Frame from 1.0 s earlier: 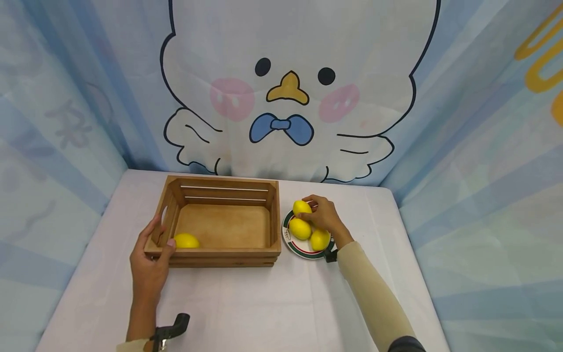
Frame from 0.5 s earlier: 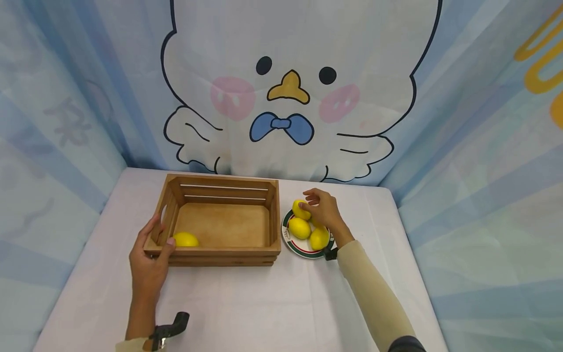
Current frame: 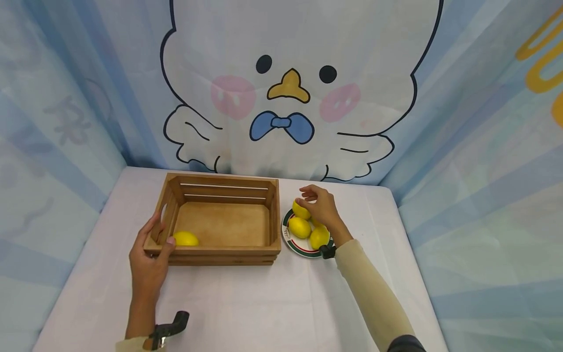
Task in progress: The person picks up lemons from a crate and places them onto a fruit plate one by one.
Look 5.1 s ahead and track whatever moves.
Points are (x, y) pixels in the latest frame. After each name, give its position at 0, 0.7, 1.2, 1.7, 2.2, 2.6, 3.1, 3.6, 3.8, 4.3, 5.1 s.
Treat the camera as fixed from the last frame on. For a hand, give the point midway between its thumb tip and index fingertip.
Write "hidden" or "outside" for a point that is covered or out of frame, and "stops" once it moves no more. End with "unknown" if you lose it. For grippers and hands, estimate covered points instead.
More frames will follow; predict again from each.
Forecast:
right hand: (299, 194) (297, 191) (296, 192) (293, 193) (291, 195) (292, 189) (286, 181) (240, 188) (221, 194) (192, 211) (176, 236)

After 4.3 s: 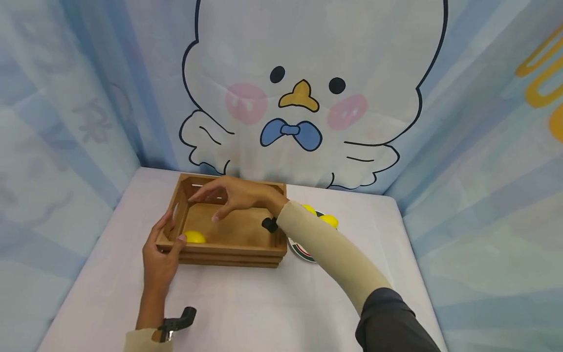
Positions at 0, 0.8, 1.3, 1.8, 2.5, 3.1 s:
yellow lemon: (193, 239) (193, 239) (194, 240) (205, 203) (312, 200) (320, 220)
right hand: (205, 210) (187, 234) (195, 242) (206, 204) (311, 200) (318, 219)

